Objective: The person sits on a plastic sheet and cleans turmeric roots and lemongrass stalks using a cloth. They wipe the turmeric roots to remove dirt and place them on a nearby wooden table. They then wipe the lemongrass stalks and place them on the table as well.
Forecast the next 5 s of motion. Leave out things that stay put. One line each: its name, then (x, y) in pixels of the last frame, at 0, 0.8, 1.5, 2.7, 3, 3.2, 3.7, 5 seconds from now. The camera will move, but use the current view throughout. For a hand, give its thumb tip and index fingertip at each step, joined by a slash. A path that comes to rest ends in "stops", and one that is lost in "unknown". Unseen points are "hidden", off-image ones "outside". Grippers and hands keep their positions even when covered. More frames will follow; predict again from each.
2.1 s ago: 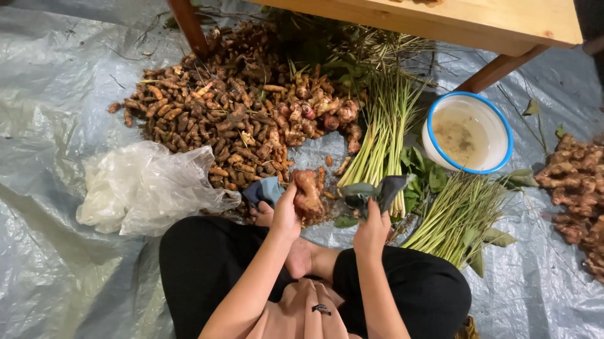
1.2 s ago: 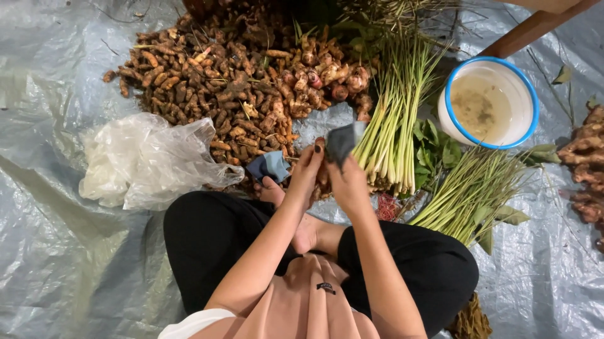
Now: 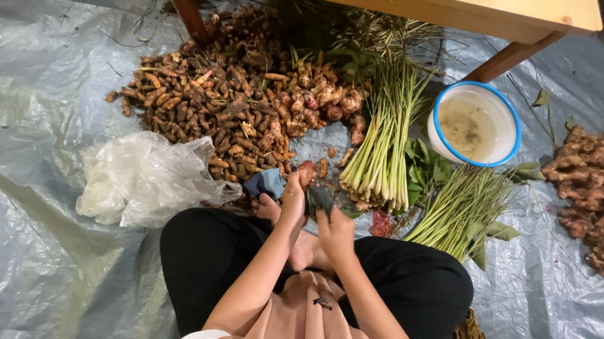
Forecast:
gray-green cloth: (323, 201) (329, 197) (314, 202) (341, 183) (313, 175) (308, 190) (320, 180) (376, 178)
knobby reddish root: (307, 179) (306, 181) (299, 179) (305, 187) (302, 178) (300, 173) (306, 183) (338, 201)
left hand: (302, 171)/(309, 175) (303, 172)/(310, 179) (282, 173)/(290, 179) (289, 176)/(286, 175) (300, 173)/(308, 166) (295, 171)/(308, 180) (306, 164)/(296, 164) (336, 210)/(324, 199)
right hand: (322, 211)/(321, 217) (334, 208)/(330, 212) (308, 221)/(306, 214) (352, 197)/(346, 193) (310, 196)/(309, 181) (308, 211)/(301, 202) (322, 194)/(318, 175) (376, 172)/(365, 186)

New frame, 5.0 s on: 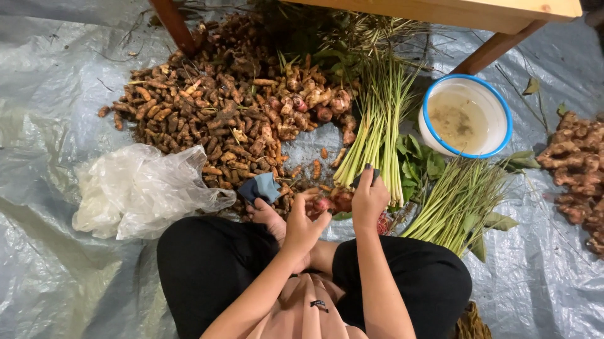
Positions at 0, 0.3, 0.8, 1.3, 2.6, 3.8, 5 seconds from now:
gray-green cloth: (368, 177) (370, 174) (348, 171) (339, 145) (304, 107) hidden (314, 194)
knobby reddish root: (330, 202) (332, 198) (320, 193) (312, 175) (277, 87) outside outside
left hand: (329, 211)/(317, 200) (321, 207)/(312, 201) (310, 197)/(306, 203) (297, 171)/(305, 180) (257, 131)/(234, 110) (253, 132)/(256, 125) (312, 203)/(305, 207)
right hand: (367, 170)/(358, 186) (388, 160)/(374, 171) (336, 173)/(337, 191) (335, 146)/(328, 153) (283, 85)/(282, 95) outside (325, 179)/(335, 183)

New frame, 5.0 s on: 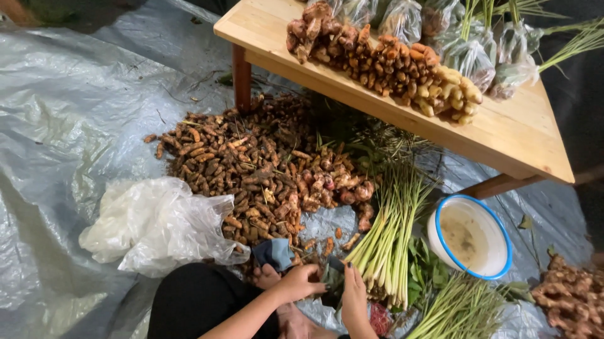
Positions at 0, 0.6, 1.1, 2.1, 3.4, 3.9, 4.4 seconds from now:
gray-green cloth: (334, 274) (336, 292) (371, 262) (386, 257) (347, 293) (339, 282) (351, 276)
branched pinkish-brown root: (361, 191) (361, 191) (361, 191) (348, 189) (328, 268) (331, 260) (346, 281)
left hand: (331, 283)/(322, 285) (331, 292)/(327, 291) (316, 256)/(320, 257) (360, 194)/(356, 183) (352, 254)/(350, 251) (353, 253)/(352, 248) (382, 277)/(374, 272)
right hand: (350, 262)/(353, 267) (337, 298)/(340, 298) (383, 257)/(383, 251) (396, 250)/(405, 252) (347, 281)/(338, 285) (348, 270)/(340, 275) (352, 270)/(344, 272)

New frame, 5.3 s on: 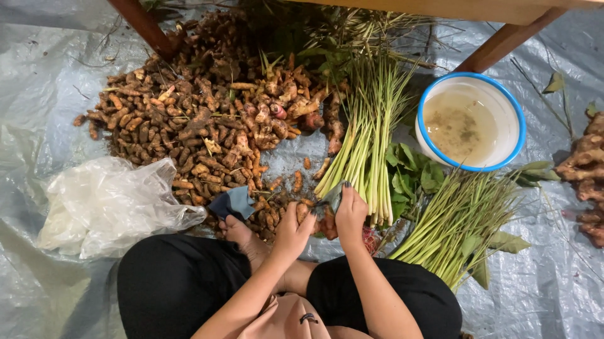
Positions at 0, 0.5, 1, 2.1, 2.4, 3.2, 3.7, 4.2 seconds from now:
gray-green cloth: (334, 196) (361, 190) (336, 192) (335, 195) (313, 194) (319, 199) (328, 195) (336, 191)
branched pinkish-brown root: (316, 218) (310, 206) (309, 203) (312, 212) (307, 216) (308, 217) (321, 220) (306, 202)
left hand: (310, 210)/(305, 216) (302, 203)/(294, 211) (312, 211)/(301, 211) (296, 197)/(301, 182) (295, 195)/(297, 180) (305, 202)/(307, 188) (313, 206)/(323, 194) (288, 193)/(291, 180)
right hand: (347, 189)/(338, 204) (378, 177)/(366, 181) (336, 195)/(331, 196) (346, 192)/(339, 190) (324, 209)/(311, 190) (328, 200)/(320, 195) (321, 198)/(317, 205) (347, 189)/(345, 187)

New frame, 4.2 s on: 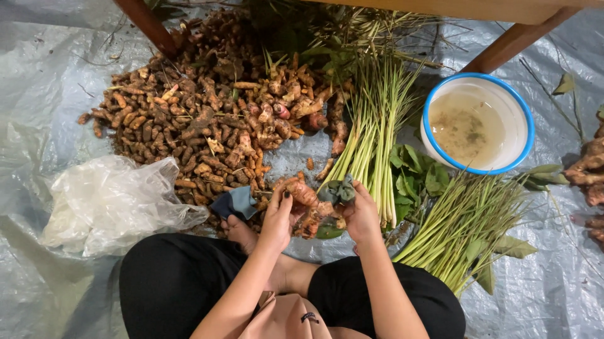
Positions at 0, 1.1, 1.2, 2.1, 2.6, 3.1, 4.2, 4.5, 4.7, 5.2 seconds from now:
gray-green cloth: (338, 191) (320, 213) (311, 221) (285, 240) (300, 212) (280, 238) (282, 229) (274, 248) (272, 242) hidden
branched pinkish-brown root: (307, 202) (289, 223) (285, 227) (271, 226) (274, 238) (269, 242) (270, 229) (269, 229) (269, 226) (272, 221)
left hand: (288, 192)/(292, 179) (276, 207)/(287, 206) (277, 208)/(282, 212) (259, 229)/(273, 224) (266, 229)/(270, 246) (260, 216)/(277, 210) (263, 210)/(274, 212) (263, 211)/(268, 215) (261, 207)/(268, 214) (270, 216)/(265, 206)
right hand: (348, 190)/(346, 187) (330, 207)/(314, 204) (316, 218)/(311, 204) (291, 234)/(283, 211) (301, 207)/(301, 207) (285, 232)/(286, 216) (273, 244)/(282, 229) (265, 258)/(274, 236) (262, 258)/(275, 248) (258, 245)/(262, 226)

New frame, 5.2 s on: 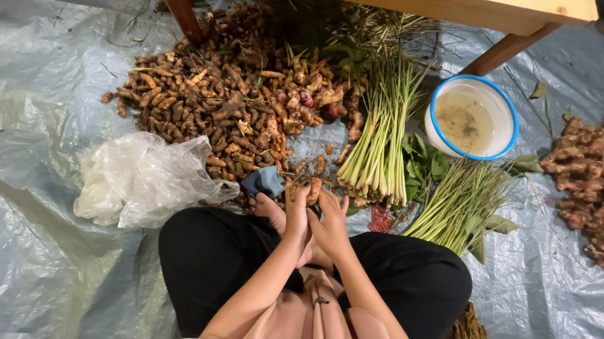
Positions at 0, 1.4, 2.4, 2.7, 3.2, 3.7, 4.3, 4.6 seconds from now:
gray-green cloth: hidden (334, 198) (318, 219) (312, 221) (328, 203) (351, 194) (361, 196) (370, 189)
branched pinkish-brown root: (312, 192) (308, 203) (306, 207) (303, 207) (309, 203) (321, 199) (320, 190) (320, 193)
left hand: (313, 187)/(303, 180) (301, 183)/(306, 190) (301, 187)/(304, 193) (300, 187)/(302, 193) (307, 187)/(309, 178) (313, 183)/(320, 187) (310, 188)/(312, 174) (311, 193)/(314, 178)
right hand: (307, 210)/(311, 193) (341, 198)/(337, 196) (309, 223)/(305, 209) (308, 230)/(307, 213) (320, 215)/(329, 202) (342, 194)/(354, 185) (373, 201)/(365, 196) (379, 196)/(377, 187)

